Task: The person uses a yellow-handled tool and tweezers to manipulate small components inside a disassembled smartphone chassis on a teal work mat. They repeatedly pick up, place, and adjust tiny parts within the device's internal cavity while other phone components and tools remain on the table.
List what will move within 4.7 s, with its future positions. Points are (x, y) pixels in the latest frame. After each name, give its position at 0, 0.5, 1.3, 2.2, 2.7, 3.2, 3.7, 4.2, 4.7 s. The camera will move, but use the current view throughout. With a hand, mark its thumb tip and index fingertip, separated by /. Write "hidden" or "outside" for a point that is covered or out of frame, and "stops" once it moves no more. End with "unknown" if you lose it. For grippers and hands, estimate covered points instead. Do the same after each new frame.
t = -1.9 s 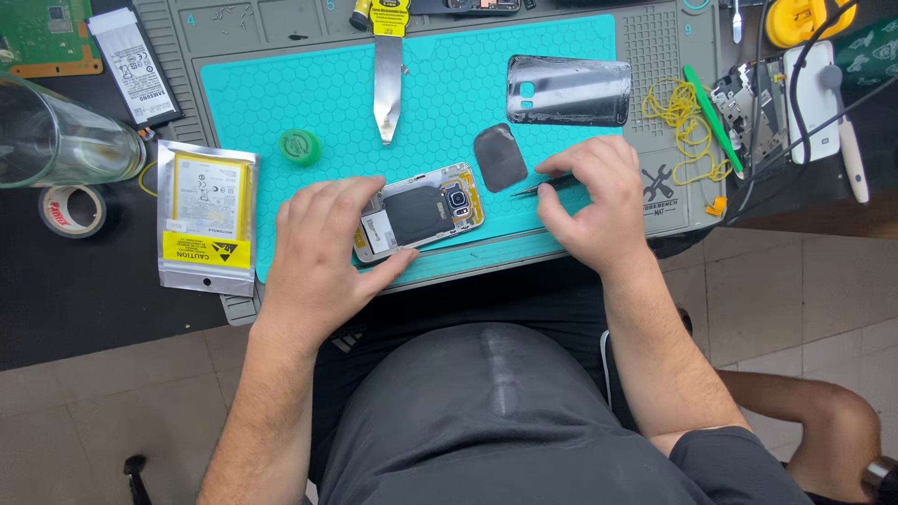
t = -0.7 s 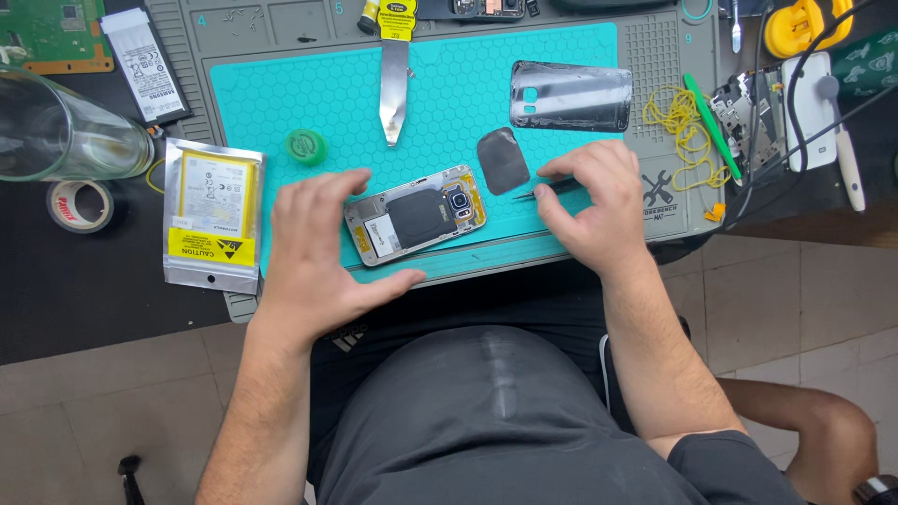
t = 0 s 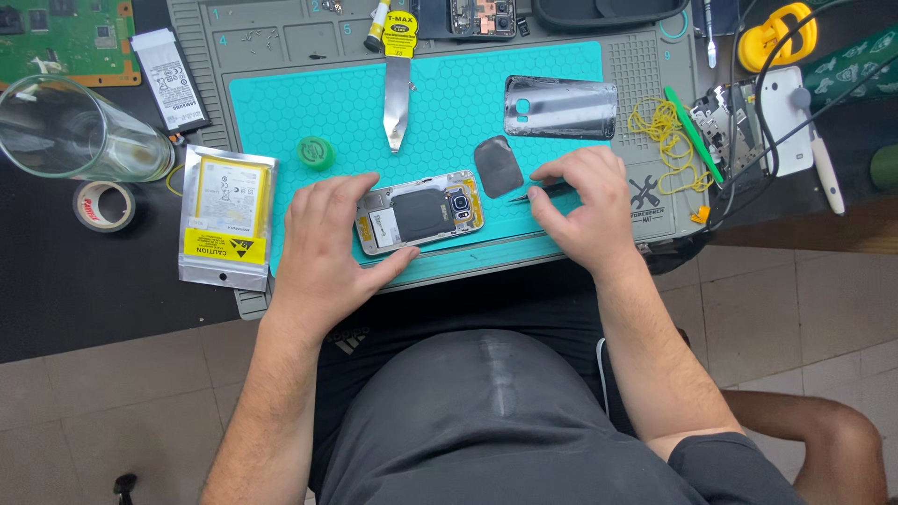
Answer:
yellow-handled precision screwdriver: (379, 22) (379, 22) hidden (506, 179) (484, 181) (478, 174) (473, 171) (453, 178) hidden
black tweezers: (551, 192) (590, 196) stops
opened smartphone chassis: (418, 213) (420, 216) (402, 202) (429, 243) (424, 227) stops
left hand: (411, 250)/(375, 181) (411, 255)/(384, 190) (401, 228)/(372, 189) (388, 237)/(377, 216) (414, 265)/(386, 192) (413, 215)/(403, 173) (381, 172)/(396, 164) (382, 172)/(394, 159) (419, 195)/(422, 184)
right hand: (535, 189)/(537, 185) (523, 174)/(526, 168) (365, 20)/(355, 16) (488, 181)/(520, 94) (461, 194)/(474, 123) (462, 187)/(472, 140) (459, 184)/(472, 146) (448, 190)/(437, 157) (413, 191)/(403, 179)

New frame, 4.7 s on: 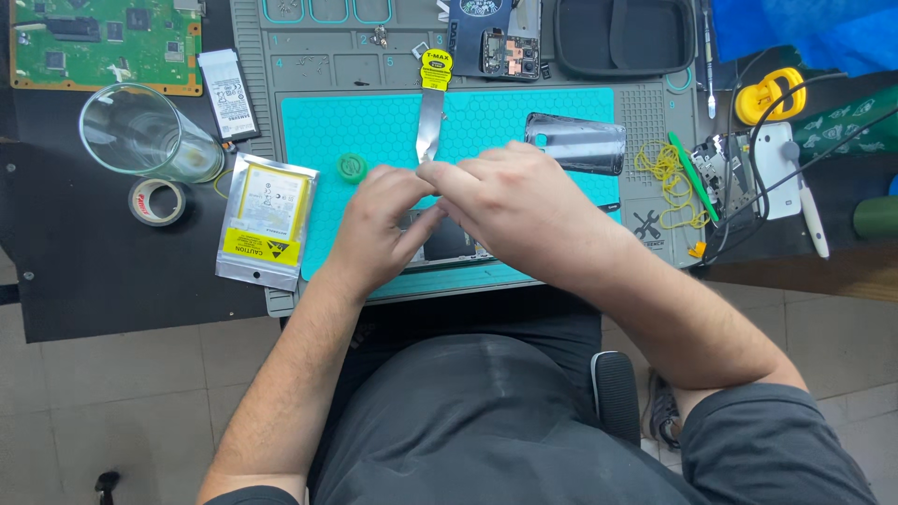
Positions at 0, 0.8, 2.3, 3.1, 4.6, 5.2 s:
left hand: (444, 203)/(448, 194) (407, 174)/(407, 174) (412, 188)/(411, 182) (414, 188)/(413, 182) stops
right hand: (443, 198)/(436, 186) (454, 197)/(443, 186) (444, 205)/(433, 167) (466, 195)/(441, 173) (491, 183)/(453, 151) (491, 182)/(453, 151)

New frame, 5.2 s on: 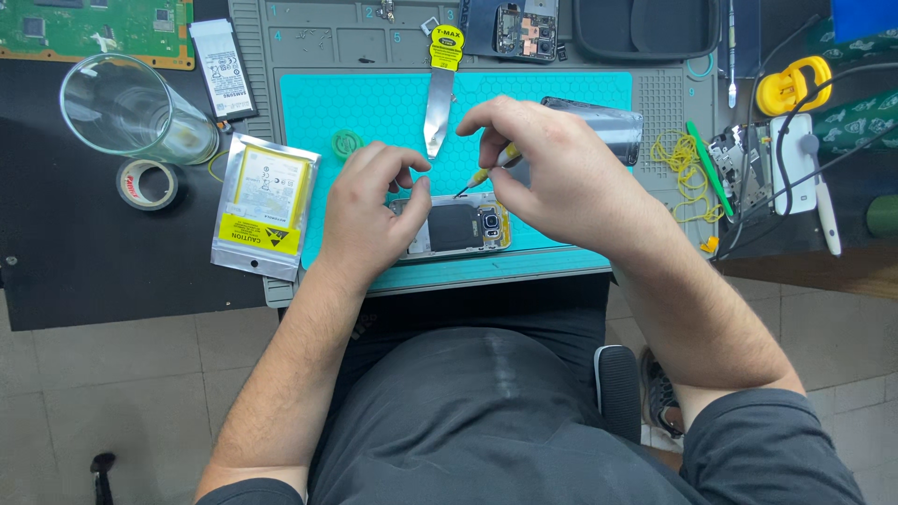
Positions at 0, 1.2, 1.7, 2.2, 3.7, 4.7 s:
yellow-handled precision screwdriver: (490, 168) hidden (465, 178) (467, 180) (445, 174) (434, 174)
black tweezers: hidden hidden hidden hidden (577, 198) (498, 200)
left hand: (420, 181)/(426, 173) (421, 182)/(427, 172) (465, 193)/(474, 172) (459, 194)/(462, 181) (471, 186)/(463, 167) (457, 186)/(455, 176)
right hand: (506, 171)/(466, 137) (454, 192)/(442, 164) (476, 188)/(441, 168) (452, 185)/(441, 155) (579, 200)/(569, 193) (502, 204)/(498, 198)

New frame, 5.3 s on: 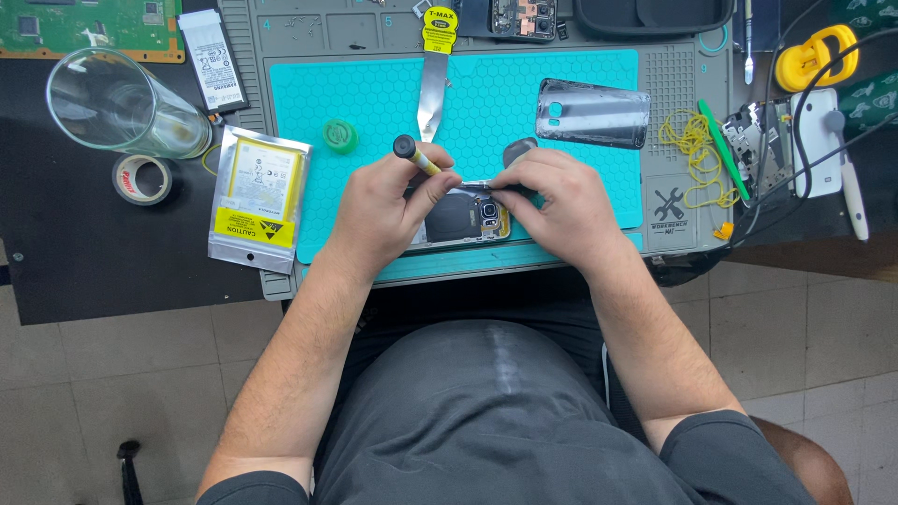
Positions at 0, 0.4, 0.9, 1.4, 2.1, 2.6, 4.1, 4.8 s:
yellow-handled precision screwdriver: (424, 163) (428, 164) (437, 173) (443, 162) (448, 159) (456, 161) (389, 168) (375, 196)
black tweezers: (490, 185) (491, 184) (492, 184) (496, 182) (503, 183) (498, 182) (486, 183) (463, 78)
left hand: (449, 175)/(446, 163) (452, 176)/(448, 166) (462, 180)/(456, 179) (464, 178)/(469, 173) (474, 173)/(451, 167) (468, 169)/(486, 156) (453, 162)/(411, 164) (403, 159)/(390, 147)
right hand: (499, 191)/(493, 187) (498, 190)/(491, 185) (499, 188)/(491, 185) (498, 188)/(491, 186) (497, 189)/(491, 186) (493, 187)/(490, 189) (493, 189)/(489, 188) (458, 84)/(451, 79)

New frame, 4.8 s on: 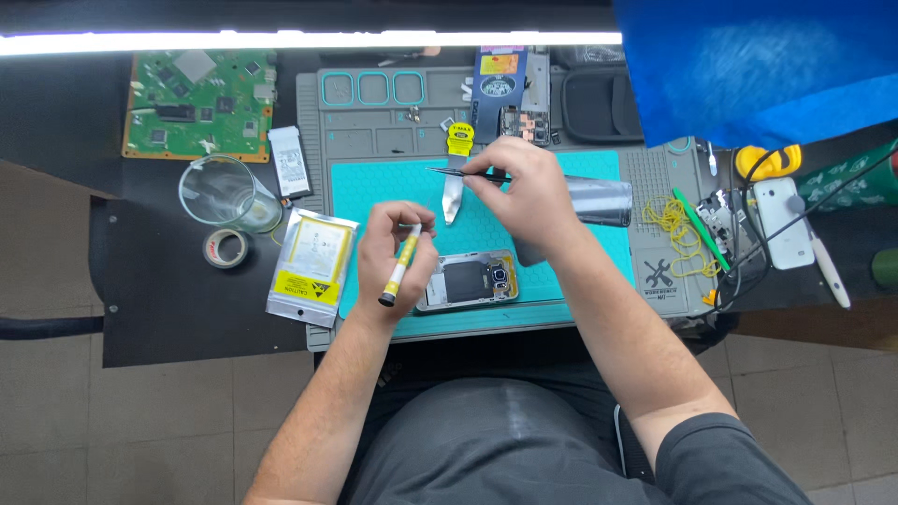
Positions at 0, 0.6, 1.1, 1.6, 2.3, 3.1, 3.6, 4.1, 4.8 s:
yellow-handled precision screwdriver: (403, 262) (407, 275) (405, 253) (418, 233) hidden hidden hidden hidden hidden
black tweezers: (474, 174) (428, 150) (540, 238) (538, 289) stops
opened smartphone chassis: (466, 281) (466, 281) (466, 281) (466, 281) (416, 277) (404, 305) (393, 331) stops
left hand: (426, 233)/(416, 224) (429, 245)/(431, 244) (445, 232)/(441, 225) (436, 247)/(449, 228) (424, 304)/(426, 304) (420, 309)/(416, 305) (399, 315)/(394, 314) (376, 285)/(386, 288) (385, 281)/(396, 284)
right hand: (470, 177)/(465, 174) (446, 157)/(438, 145) (540, 241)/(537, 230) (504, 286)/(512, 218) (411, 304)/(413, 294) (416, 311)/(395, 303) (394, 316)/(409, 310) (405, 318)/(382, 301) (402, 308)/(422, 299)

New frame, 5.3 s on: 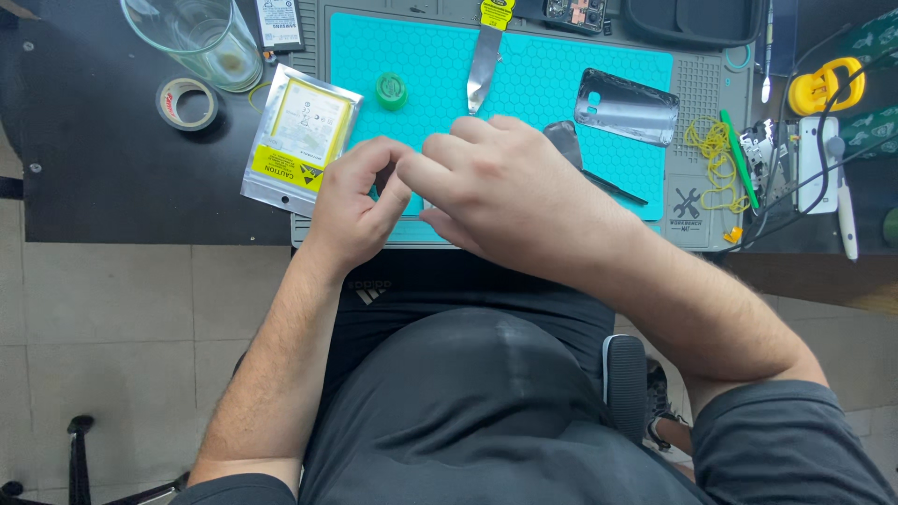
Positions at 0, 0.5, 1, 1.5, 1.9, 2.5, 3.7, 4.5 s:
yellow-handled precision screwdriver: hidden hidden hidden hidden (443, 181) (415, 149) (416, 164) (417, 164)
black tweezers: (612, 189) (612, 189) (612, 189) (612, 189) (612, 189) (612, 189) (453, 195) (443, 191)
left hand: (415, 168)/(414, 176) (413, 173)/(414, 176) (415, 170)/(417, 177) (414, 169)/(419, 178) (420, 176)/(435, 174) (434, 184)/(431, 172) (435, 190)/(431, 179) (436, 189)/(429, 180)
right hand: (439, 214)/(433, 182) (449, 198)/(430, 190) (428, 200)/(425, 184) (469, 201)/(420, 192) (443, 183)/(430, 164) (586, 130)/(590, 110) (469, 204)/(475, 206) (466, 194)/(469, 203)

